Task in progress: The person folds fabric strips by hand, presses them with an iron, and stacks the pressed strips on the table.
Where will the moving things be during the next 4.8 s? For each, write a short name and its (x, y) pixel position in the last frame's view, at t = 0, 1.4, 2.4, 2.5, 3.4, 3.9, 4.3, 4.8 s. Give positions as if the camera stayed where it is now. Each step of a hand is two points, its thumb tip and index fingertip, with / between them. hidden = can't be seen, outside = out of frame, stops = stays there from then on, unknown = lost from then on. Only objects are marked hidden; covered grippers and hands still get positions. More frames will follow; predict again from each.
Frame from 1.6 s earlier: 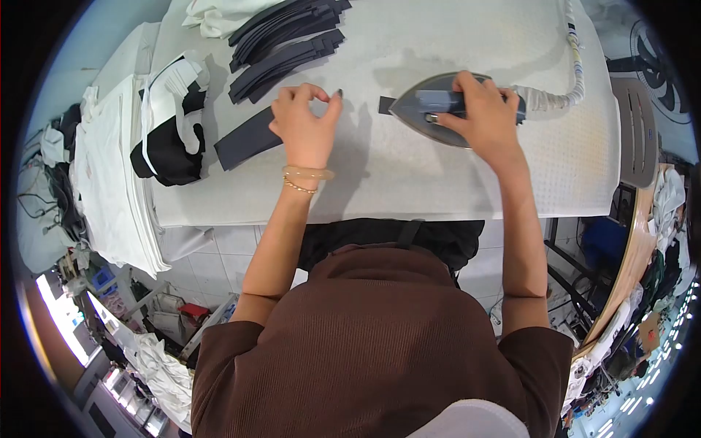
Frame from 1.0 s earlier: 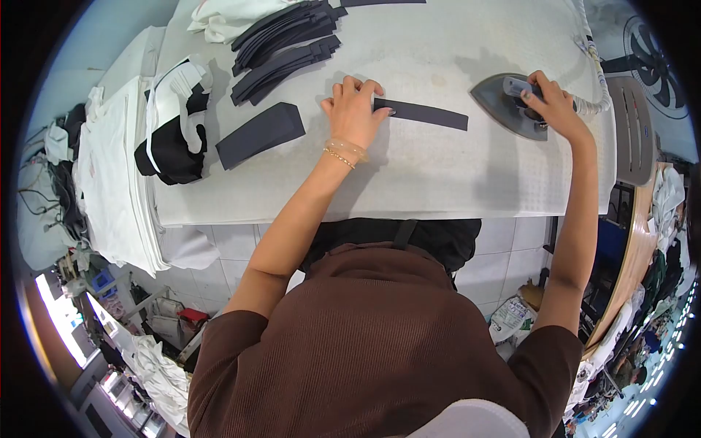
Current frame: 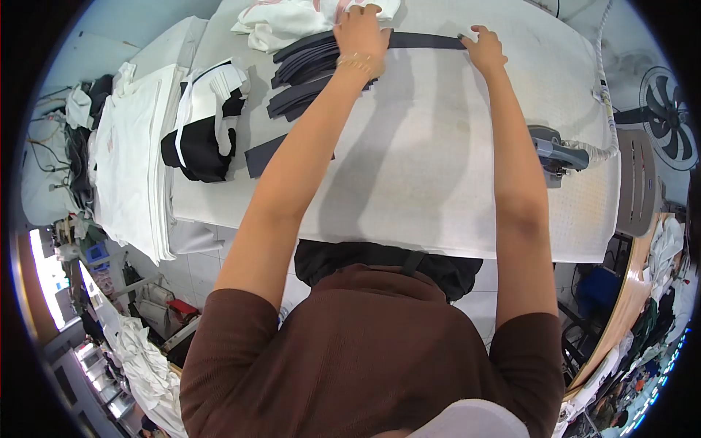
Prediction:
dark gray fabric strip: hidden (294, 147) (293, 146) (293, 146) (352, 144) (440, 168) stops
left hand: (386, 27)/(375, 11) (303, 156)/(301, 151) (301, 158)/(299, 153) (301, 157)/(298, 153) (339, 158)/(341, 152) (416, 173)/(418, 166) (404, 161)/(399, 156) (399, 156)/(393, 155)
right hand: (462, 39)/(472, 29) (416, 146)/(414, 137) (417, 145)/(415, 136) (416, 145)/(414, 136) (395, 155)/(390, 152) (475, 192)/(474, 186) (472, 178)/(476, 182) (473, 176)/(477, 180)

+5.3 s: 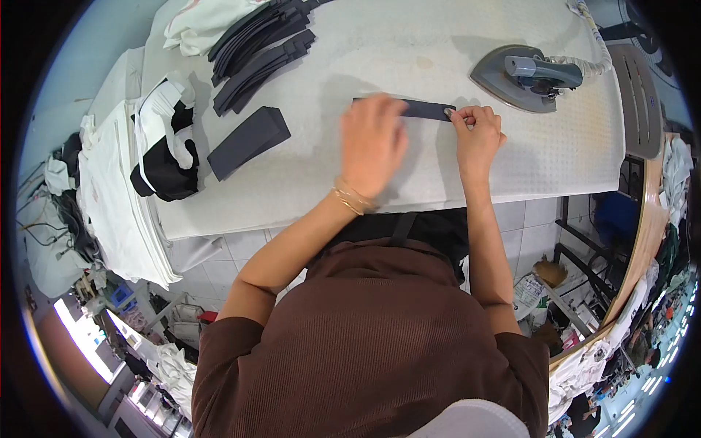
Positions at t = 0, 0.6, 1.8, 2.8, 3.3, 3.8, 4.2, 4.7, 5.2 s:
gray steam iron: (520, 78) (520, 78) (522, 77) (498, 97) (494, 101) (496, 101) (495, 101) (494, 101) (485, 102)
left hand: (400, 129)/(400, 105) (444, 159)/(439, 118) (446, 158)/(445, 121) (443, 164)/(439, 130) (438, 158)/(434, 128) (394, 109)/(380, 90) (380, 112)/(371, 107) (379, 110)/(371, 106) (373, 112)/(364, 108)
right hand: (448, 114)/(457, 119) (450, 113)/(457, 118) (548, 58)/(549, 58) (510, 113)/(505, 90) (503, 120)/(498, 95) (507, 120)/(495, 92) (504, 120)/(496, 95) (504, 121)/(495, 97) (492, 119)/(487, 93)

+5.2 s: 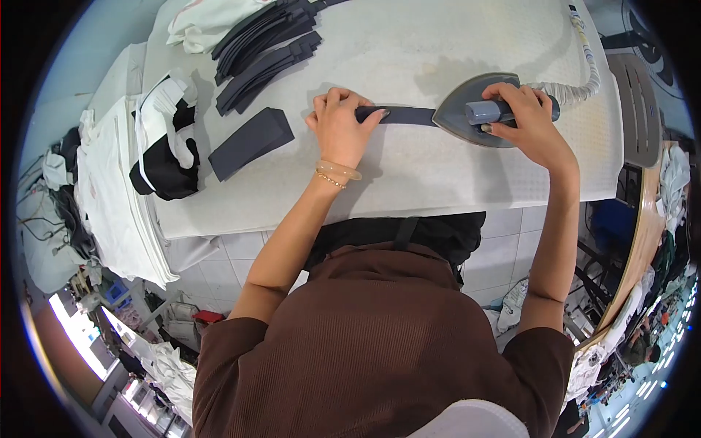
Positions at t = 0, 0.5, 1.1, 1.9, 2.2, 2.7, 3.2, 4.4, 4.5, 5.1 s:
gray steam iron: (487, 109) (489, 110) (489, 111) (480, 111) (466, 112) (439, 111) (425, 111) (394, 104) (392, 109) (473, 112)
dark gray fabric strip: (405, 115) (406, 114) (404, 116) (402, 115) (397, 115) (374, 115) (364, 116) hidden hidden (394, 116)
left hand: (377, 117)/(368, 112) (358, 121)/(352, 119) (355, 122)/(350, 122) (354, 122)/(342, 117) (354, 121)/(341, 117) (354, 121)/(341, 116) (352, 121)/(338, 113) (308, 118)/(291, 124) (307, 117)/(291, 122) (330, 115)/(316, 117)
right hand: (495, 127)/(490, 102) (498, 131)/(486, 96) (496, 130)/(485, 97) (483, 128)/(478, 94) (470, 130)/(463, 97) (437, 126)/(434, 96) (422, 127)/(416, 98) (378, 114)/(381, 87) (378, 118)/(379, 90) (474, 123)/(474, 97)

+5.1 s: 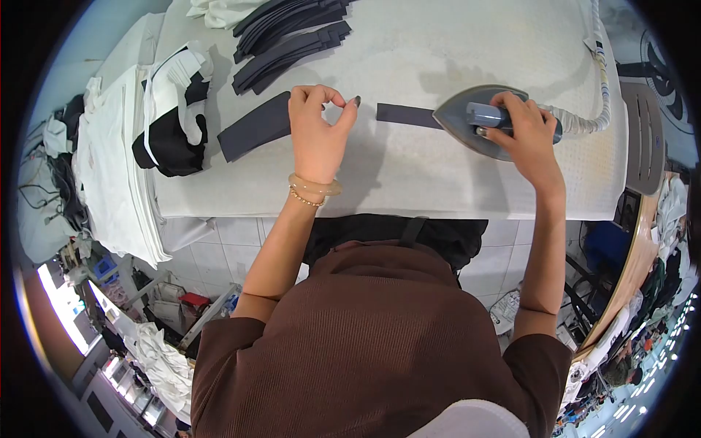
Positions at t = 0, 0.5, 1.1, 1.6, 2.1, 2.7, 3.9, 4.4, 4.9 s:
gray steam iron: (491, 122) (537, 111) stops
dark gray fabric strip: (418, 116) (427, 118) (403, 110) outside outside outside outside hidden hidden
dark gray fabric strip: hidden hidden hidden hidden (262, 117) (265, 119) (355, 104) (416, 119) (414, 118)
left hand: (354, 106)/(340, 106) (387, 115)/(379, 101) (374, 108)/(377, 95) outside (281, 137)/(279, 127) (275, 128)/(273, 125) (345, 124)/(345, 118) (392, 129)/(390, 128) (377, 130)/(372, 124)
right hand: (492, 133)/(496, 108) (542, 109)/(542, 91) (429, 121)/(427, 103) outside (413, 106)/(409, 89) unknown

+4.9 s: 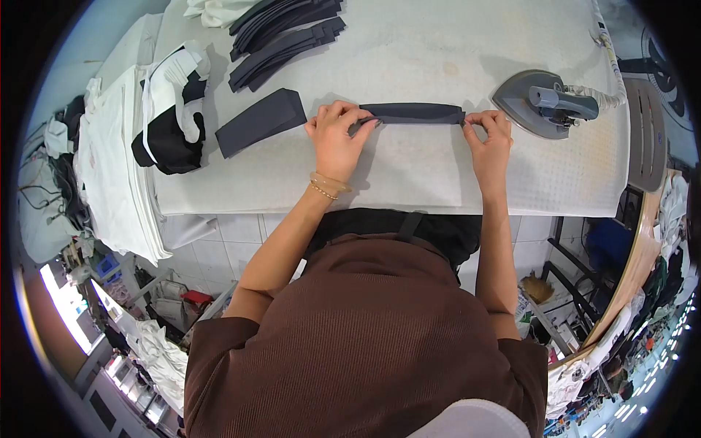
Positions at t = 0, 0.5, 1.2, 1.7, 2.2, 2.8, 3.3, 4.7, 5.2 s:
gray steam iron: (539, 104) (539, 104) (539, 104) (539, 104) (539, 104) (539, 104) (539, 104) (505, 111) (504, 111)
left hand: (373, 125)/(368, 119) (371, 116)/(360, 115) (369, 112)/(360, 115) (370, 113)/(361, 110) (449, 156)/(453, 119) (449, 159)/(443, 119) (450, 159)/(451, 122) (444, 161)/(442, 128) (432, 147)/(429, 123)
right hand: (463, 124)/(465, 121) (461, 122)/(465, 121) (462, 122)/(466, 120) (464, 127)/(458, 114) (468, 139)/(460, 117) (470, 139)/(459, 116) (508, 119)/(501, 100) (510, 119)/(513, 104) (507, 126)/(506, 101)

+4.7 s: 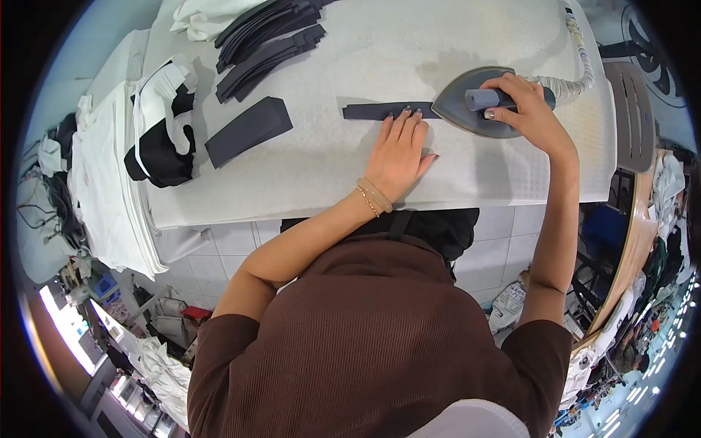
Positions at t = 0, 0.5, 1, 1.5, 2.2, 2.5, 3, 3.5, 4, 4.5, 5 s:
gray steam iron: (485, 102) (484, 103) (472, 104) (469, 103) (469, 103) (468, 104) (467, 103) (453, 102) (426, 99) (410, 98) (400, 106)
dark gray fabric strip: (392, 111) (388, 109) (384, 110) (390, 110) (388, 111) (388, 111) (387, 111) (385, 111) (363, 114) (353, 115) (349, 115)
left hand: (429, 157)/(424, 124) (416, 144)/(411, 120) (412, 142)/(407, 122) (354, 114)/(348, 117) (345, 116)/(340, 122) (344, 115)/(337, 120) (343, 117)/(331, 113) (341, 118)/(326, 110) stops
right hand: (490, 109)/(493, 95) (488, 116)/(485, 92) (474, 118)/(472, 97) (473, 117)/(470, 97) (477, 118)/(471, 96) (473, 118)/(469, 96) (473, 117)/(467, 96) (455, 113)/(456, 87) (424, 112)/(425, 83) (407, 111)/(411, 84) (398, 124)/(397, 95)

